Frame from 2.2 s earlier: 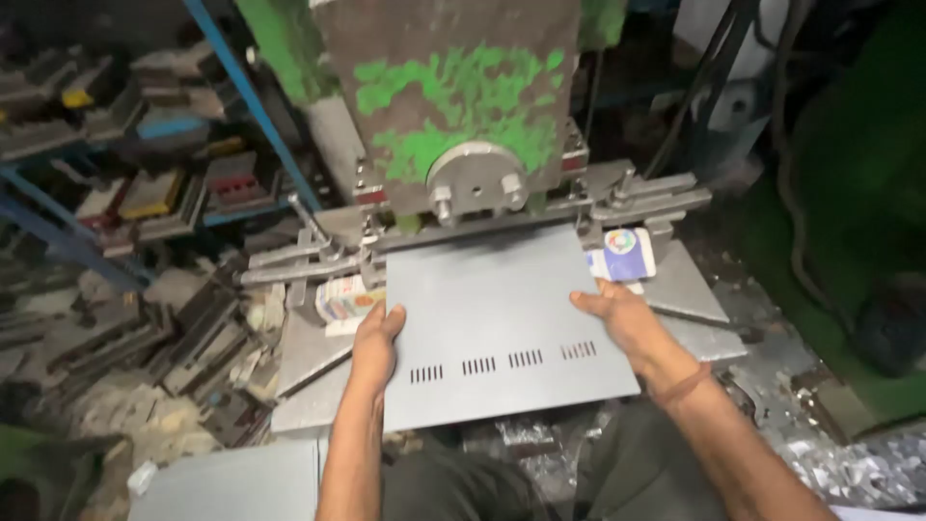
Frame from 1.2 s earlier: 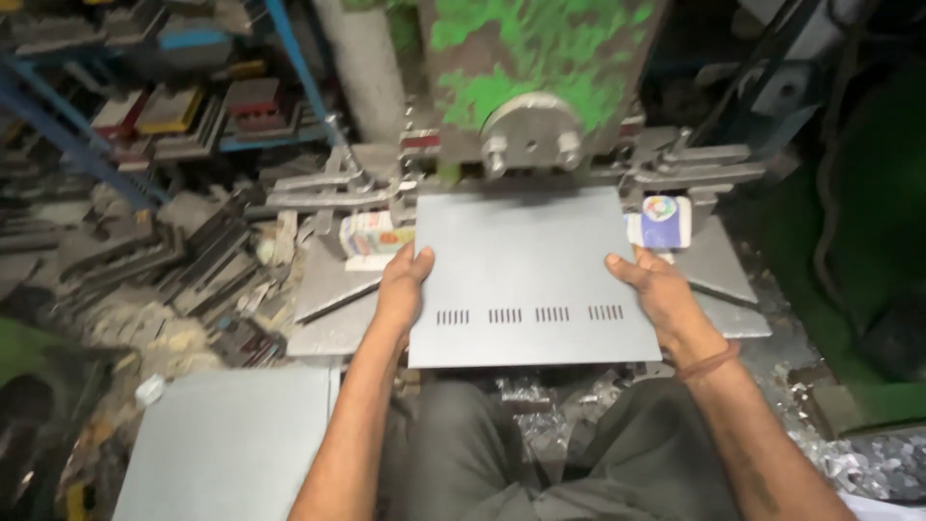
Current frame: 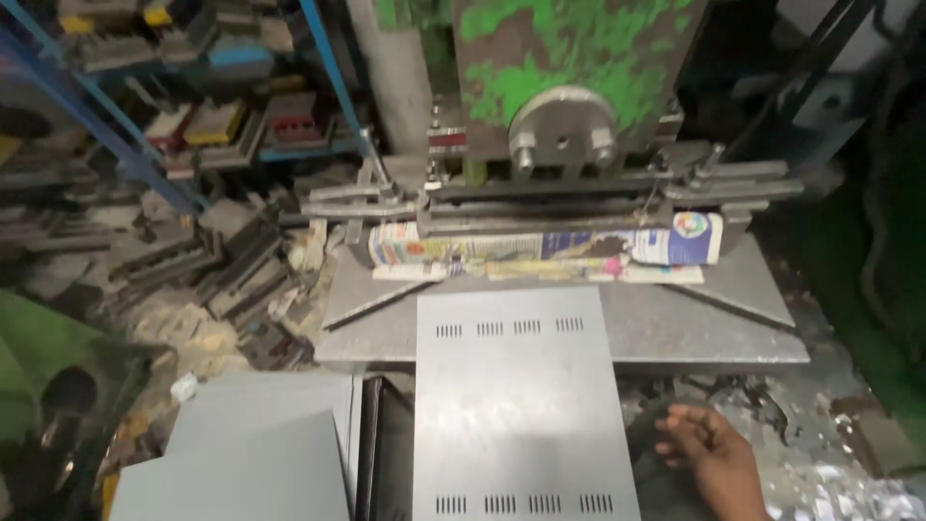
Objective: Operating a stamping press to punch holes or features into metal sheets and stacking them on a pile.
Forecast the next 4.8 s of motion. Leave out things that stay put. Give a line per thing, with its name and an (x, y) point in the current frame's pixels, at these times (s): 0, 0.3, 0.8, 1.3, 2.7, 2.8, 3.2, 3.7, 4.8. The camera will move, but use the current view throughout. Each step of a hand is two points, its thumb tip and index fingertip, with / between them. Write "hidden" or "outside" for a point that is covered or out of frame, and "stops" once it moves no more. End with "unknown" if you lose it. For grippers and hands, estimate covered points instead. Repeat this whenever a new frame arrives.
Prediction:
grey metal sheet: (448, 355) (496, 339) (561, 316) (572, 270) (457, 344) (433, 375) (502, 329) (556, 274) (552, 285)
right hand: (675, 425)/(674, 413) (573, 431)/(564, 419) (656, 335)/(654, 334) (638, 275)/(618, 280) (610, 348)/(621, 311) (547, 334)/(561, 261) (588, 342)/(586, 332) (635, 261)/(619, 267) (641, 266)/(633, 274)

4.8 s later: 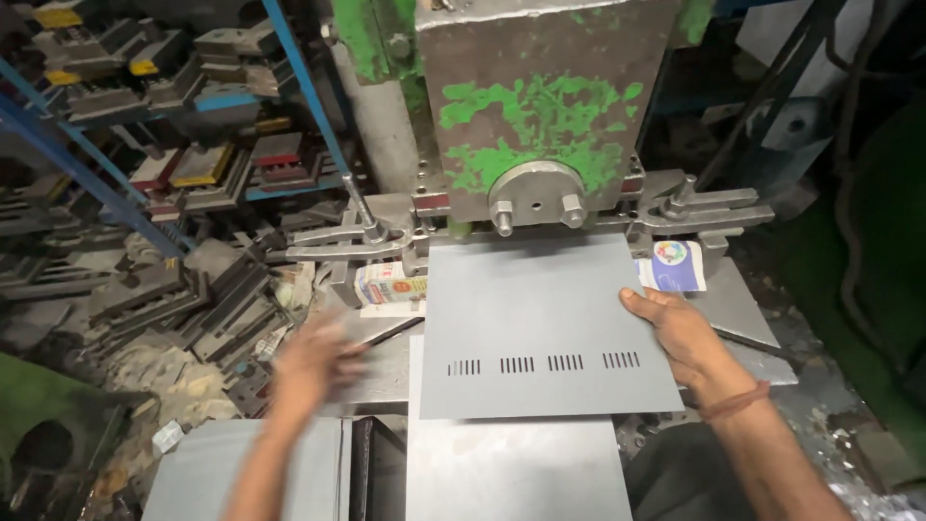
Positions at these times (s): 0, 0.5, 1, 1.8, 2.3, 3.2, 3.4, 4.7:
grey metal sheet: (538, 326) (519, 394) (531, 442) stops
grey metal sheet: (231, 475) (231, 475) (428, 374) (528, 323) (534, 324) (511, 349) (444, 434) (529, 316)
right hand: (625, 296)/(619, 304) (623, 409)/(617, 387) (547, 426)/(524, 425) (610, 301)/(602, 304) (618, 302)/(612, 306) (614, 371)/(615, 370) (516, 361)/(523, 283) (613, 282)/(616, 292)

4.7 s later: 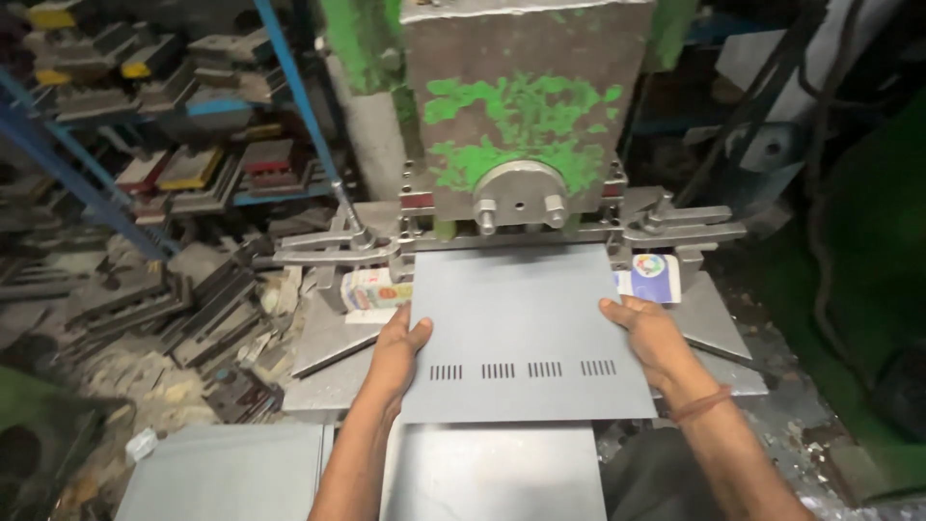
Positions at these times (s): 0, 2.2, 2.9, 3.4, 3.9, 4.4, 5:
grey metal sheet: (521, 333) (419, 406) stops
grey metal sheet: (224, 475) (369, 444) (552, 431) (564, 461) (545, 436) (520, 354) (538, 321)
left hand: (434, 322)/(425, 297) (283, 509)/(275, 484) (437, 443)/(436, 431) (483, 463)/(496, 437) (451, 475)/(442, 438) (429, 345)/(435, 319) (422, 322)/(429, 304)
right hand: (604, 302)/(608, 312) (541, 462)/(515, 453) (667, 452)/(666, 417) outside/(495, 493) (662, 511)/(657, 502) (638, 370)/(642, 369) (612, 343)/(596, 348)

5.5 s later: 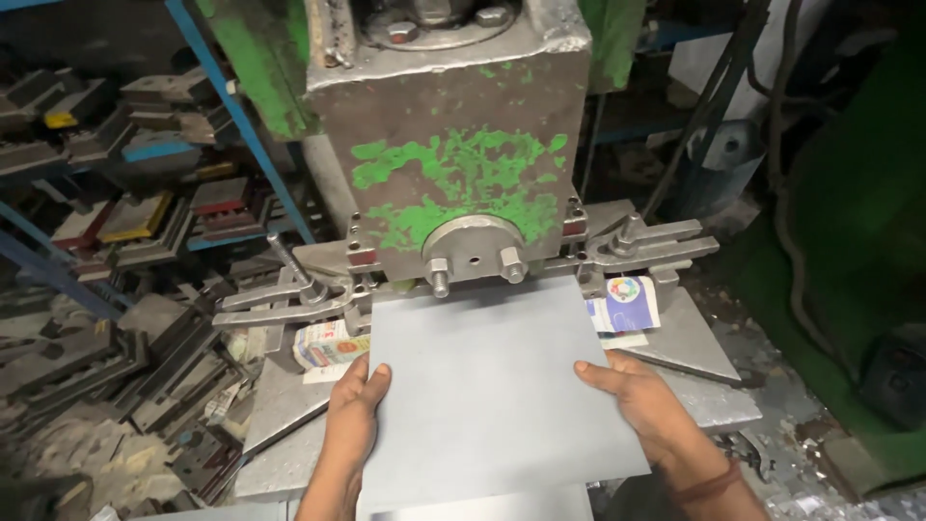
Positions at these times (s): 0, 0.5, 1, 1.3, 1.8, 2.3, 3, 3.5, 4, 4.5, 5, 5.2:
grey metal sheet: (492, 388) (438, 446) (403, 510) (492, 426) (485, 393) (493, 390) (480, 439) (484, 517) stops
grey metal sheet: outside outside outside outside outside outside outside outside outside (491, 401) (497, 401) (486, 415)
left hand: (386, 374)/(390, 351) (332, 443)/(346, 425) (326, 460)/(333, 410) (392, 463)/(401, 443) (381, 377)/(393, 366) (386, 375)/(397, 359) outside outside (377, 453)/(399, 437) (386, 372)/(402, 359) (392, 363)/(407, 352) (394, 372)/(395, 352)
right hand: (586, 371)/(573, 364) (587, 476)/(590, 465) (505, 496)/(497, 477) (603, 412)/(582, 414) (577, 357)/(565, 358) (582, 354)/(568, 354) (594, 443)/(577, 424) (580, 497)/(578, 480) (611, 446)/(591, 428) (593, 366)/(576, 358) (598, 358)/(582, 350) (600, 369)/(600, 362)

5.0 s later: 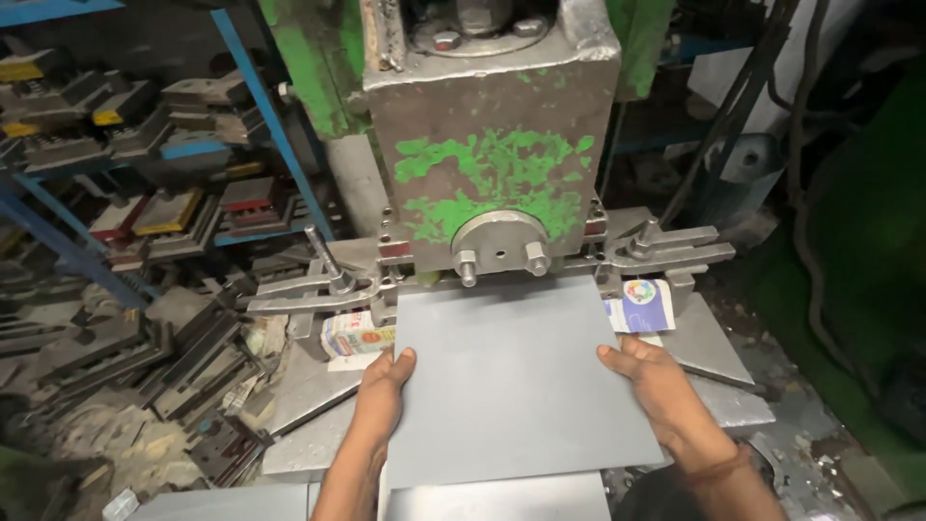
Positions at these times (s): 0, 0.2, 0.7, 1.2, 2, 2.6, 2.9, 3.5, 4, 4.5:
grey metal sheet: (514, 379) (505, 389) outside (508, 422) (511, 382) (496, 416) outside stops
grey metal sheet: (224, 507) (224, 507) (224, 507) (224, 507) (224, 507) (224, 507) outside (480, 455) (512, 411) (494, 388)
left hand: (407, 354)/(421, 345) (409, 362)/(411, 344) (362, 412)/(385, 386) (416, 439)/(411, 422) (412, 378)/(419, 359) outside outside (358, 464)/(369, 428) (406, 404)/(414, 379) (396, 382)/(408, 367)
right hand: (606, 355)/(591, 348) (609, 365)/(608, 360) (482, 445)/(488, 364) (618, 387)/(605, 396) (602, 339)/(589, 343) (624, 383)/(617, 379) (652, 499)/(659, 467) (604, 471)/(596, 453) (611, 406)/(605, 398) (593, 362)/(581, 363)

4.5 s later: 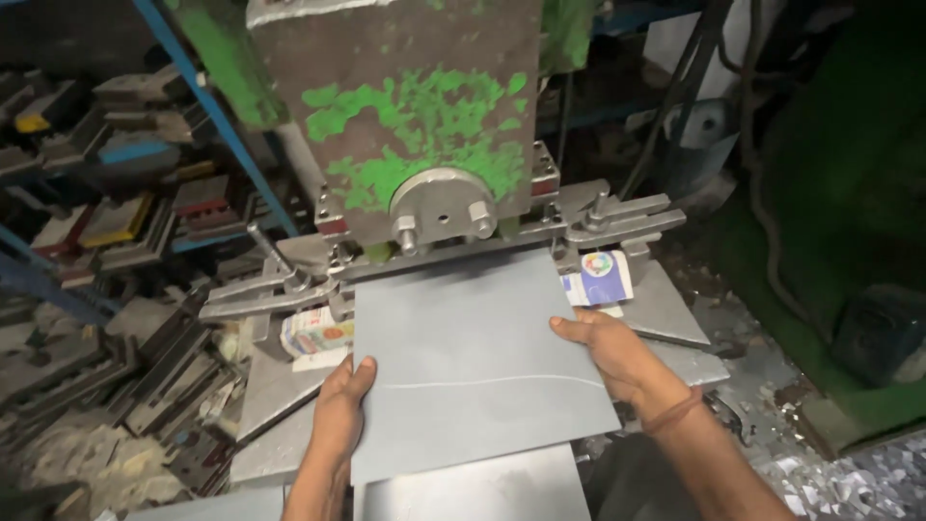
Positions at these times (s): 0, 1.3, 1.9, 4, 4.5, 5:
grey metal sheet: (470, 362) outside (471, 373) outside stops
grey metal sheet: (203, 509) (203, 509) (203, 509) outside (462, 400) (474, 349)
left hand: (368, 366)/(381, 350) (341, 397)/(359, 378) (378, 395)/(383, 371) outside (366, 377)/(382, 359) (380, 307)/(381, 311)
right hand: (560, 325)/(550, 327) (455, 435)/(459, 380) (572, 320)/(559, 325) (570, 443)/(557, 432) (587, 380)/(569, 370) (558, 315)/(556, 317)

